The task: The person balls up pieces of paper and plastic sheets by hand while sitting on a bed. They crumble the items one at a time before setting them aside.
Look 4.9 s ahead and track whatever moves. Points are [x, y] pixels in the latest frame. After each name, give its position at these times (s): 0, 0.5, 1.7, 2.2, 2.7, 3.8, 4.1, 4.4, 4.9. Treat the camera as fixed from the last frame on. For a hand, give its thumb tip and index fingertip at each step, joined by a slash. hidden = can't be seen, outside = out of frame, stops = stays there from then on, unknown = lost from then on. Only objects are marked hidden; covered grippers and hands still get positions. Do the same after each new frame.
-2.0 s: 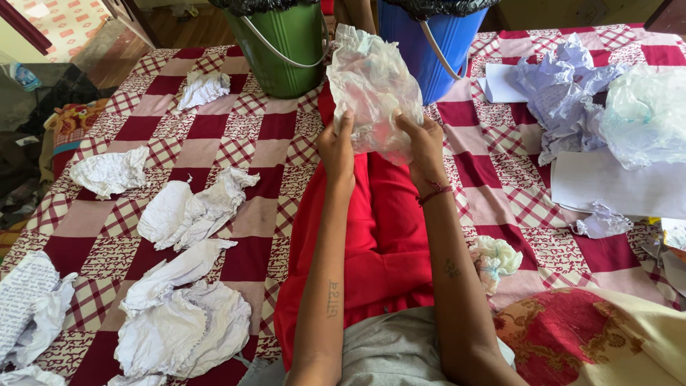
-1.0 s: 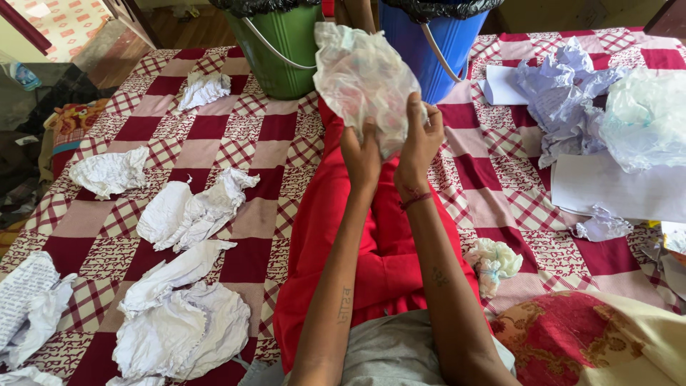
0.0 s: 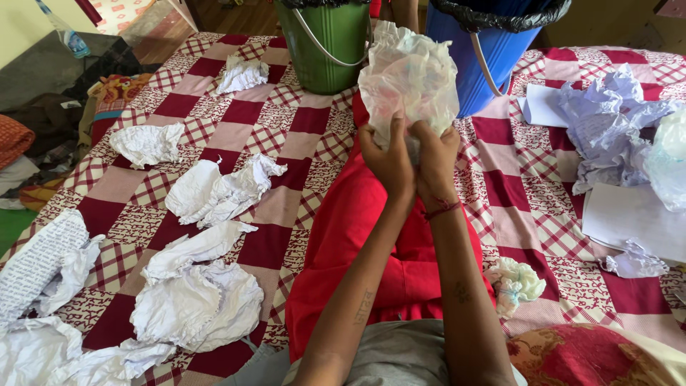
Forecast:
translucent white plastic bag with blue print: [408, 84] [385, 103] [412, 112] [405, 111] [408, 100] [445, 113] [431, 125] [423, 131] [428, 121]
left hand: [395, 118]/[390, 128] [381, 124]/[382, 126] [389, 115]/[405, 132] [389, 111]/[400, 128] [382, 112]/[391, 118] [419, 116]/[415, 101] [399, 107]/[401, 113] [385, 102]/[400, 119] [400, 108]/[391, 93]
right hand: [416, 124]/[414, 118] [400, 119]/[429, 95] [460, 107]/[451, 143] [452, 98]/[431, 99] [440, 101]/[444, 108] [526, 98]/[495, 113] [494, 91]/[473, 107] [464, 89]/[433, 85] [466, 96]/[448, 111]

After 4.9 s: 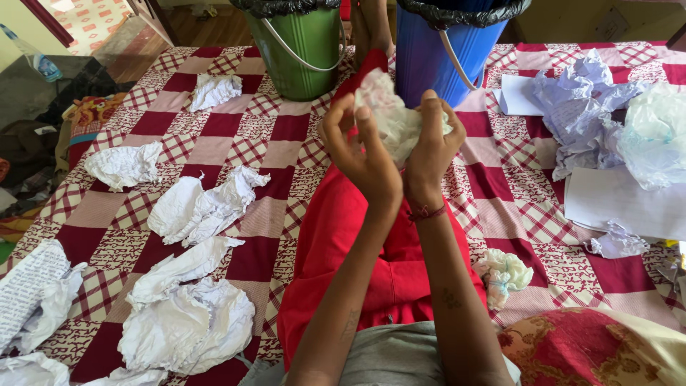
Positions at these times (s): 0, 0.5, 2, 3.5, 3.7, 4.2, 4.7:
translucent white plastic bag with blue print: [394, 123] [405, 131] [407, 127] [400, 143] [404, 144] [387, 139] [374, 133]
left hand: [364, 112]/[355, 98] [382, 113]/[386, 125] [379, 107]/[376, 101] [380, 107]/[412, 102] [402, 110]/[417, 94] [384, 117]/[388, 126] [347, 104]/[359, 93]
right hand: [429, 96]/[414, 111] [429, 102]/[411, 116] [435, 104]/[423, 121] [401, 115]/[394, 135] [416, 109]/[401, 122] [447, 102]/[415, 78] [379, 112]/[361, 102]

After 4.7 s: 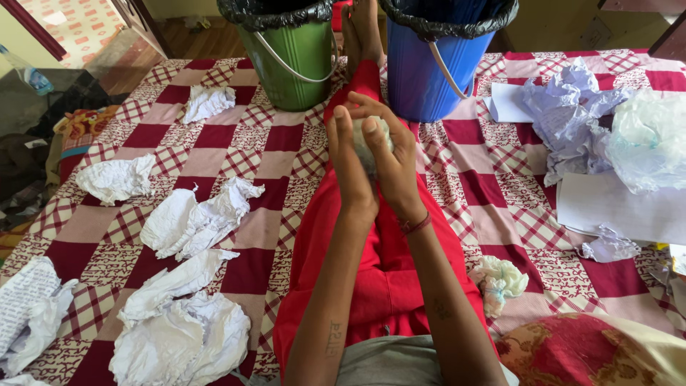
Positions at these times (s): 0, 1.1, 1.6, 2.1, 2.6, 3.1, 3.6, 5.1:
translucent white plastic bag with blue print: [366, 144] [406, 126] [363, 133] [351, 123] [361, 118] [360, 119] [359, 121] [374, 117]
left hand: [338, 115]/[350, 103] [421, 127]/[399, 107] [347, 111]/[362, 120] [321, 113]/[332, 111] [343, 110]/[350, 112] [341, 111]/[348, 116] [337, 111]/[345, 114] [332, 107]/[342, 101]
right hand: [369, 124]/[351, 113] [476, 102]/[438, 74] [396, 103]/[365, 95] [366, 109]/[362, 97] [389, 99]/[371, 108] [386, 99]/[369, 106] [387, 103]/[370, 113] [387, 117]/[395, 84]

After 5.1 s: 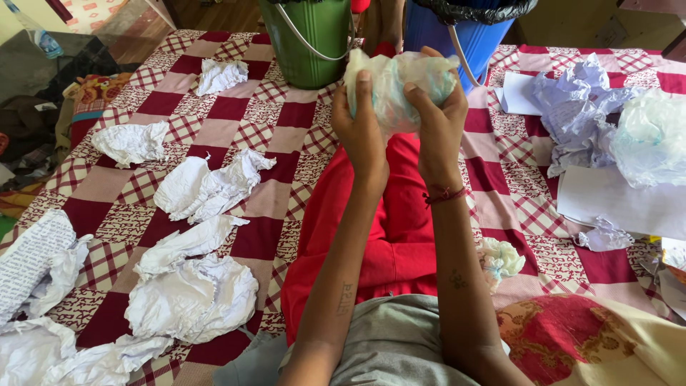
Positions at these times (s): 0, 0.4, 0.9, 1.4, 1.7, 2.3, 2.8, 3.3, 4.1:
translucent white plastic bag with blue print: [399, 90] [421, 87] [428, 90] [421, 80] [418, 82] [476, 47] [384, 45] [384, 59] [400, 62]
left hand: [360, 77]/[368, 74] [419, 86]/[392, 60] [375, 78]/[375, 67] [356, 75]/[356, 68] [405, 82]/[380, 62] [378, 81]/[374, 69] [399, 87]/[394, 79] [385, 90]/[381, 85] [367, 82]/[365, 105]
right hand: [412, 90]/[421, 58] [437, 79]/[434, 73] [483, 71]/[476, 66] [475, 71]/[480, 59] [442, 76]/[445, 65] [540, 86]/[514, 69] [474, 69]/[448, 54] [461, 77]/[427, 74] [440, 82]/[419, 82]

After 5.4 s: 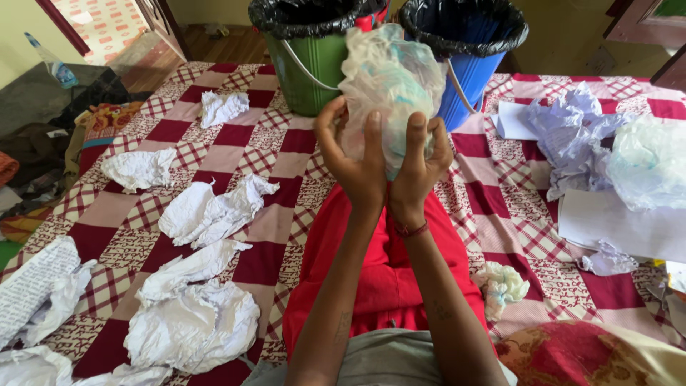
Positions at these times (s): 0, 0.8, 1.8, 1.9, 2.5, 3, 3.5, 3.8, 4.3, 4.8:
translucent white plastic bag with blue print: [391, 92] [378, 110] [390, 135] [390, 139] [394, 158] [397, 157] [399, 153] [371, 160] [385, 164] [408, 144]
left hand: [370, 115]/[351, 109] [380, 120]/[369, 153] [375, 131]/[379, 131] [373, 130]/[380, 130] [372, 125]/[385, 146] [379, 126]/[379, 132] [370, 123]/[382, 96] [332, 122]/[330, 89] [348, 122]/[371, 105] [424, 144]/[425, 125]
right hand: [421, 115]/[414, 135] [420, 122]/[409, 109] [424, 125]/[411, 153] [422, 125]/[412, 158] [421, 123]/[413, 113] [409, 126]/[398, 146] [416, 112]/[402, 118] [373, 137]/[347, 136] [393, 133]/[382, 153] [468, 117]/[424, 103]

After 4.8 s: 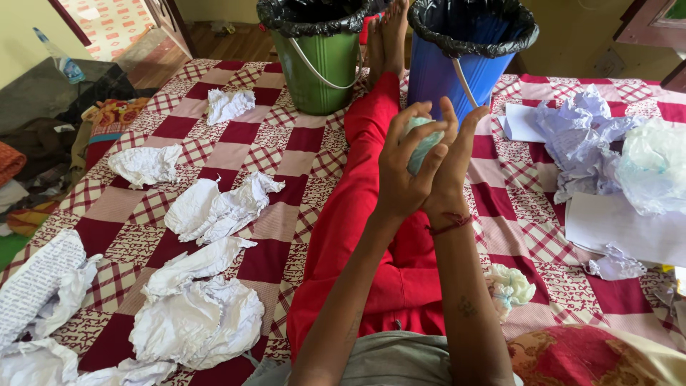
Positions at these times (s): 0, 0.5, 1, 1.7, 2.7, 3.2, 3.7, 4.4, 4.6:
translucent white plastic bag with blue print: [422, 144] [399, 154] [368, 148] [409, 153] [368, 148] [413, 147] [436, 159] [385, 183] [395, 182]
left hand: [440, 144]/[441, 125] [422, 134]/[409, 145] [344, 120]/[367, 113] [385, 118]/[423, 109] [351, 130]/[365, 131] [386, 120]/[412, 103] [414, 130]/[435, 119] [371, 122]/[407, 136] [367, 130]/[383, 139]
right hand: [484, 117]/[437, 103] [459, 115]/[417, 95] [363, 141]/[357, 106] [415, 127]/[403, 145] [387, 153]/[366, 113] [389, 141]/[401, 122] [474, 120]/[444, 148] [387, 147]/[381, 161] [374, 162]/[379, 172]

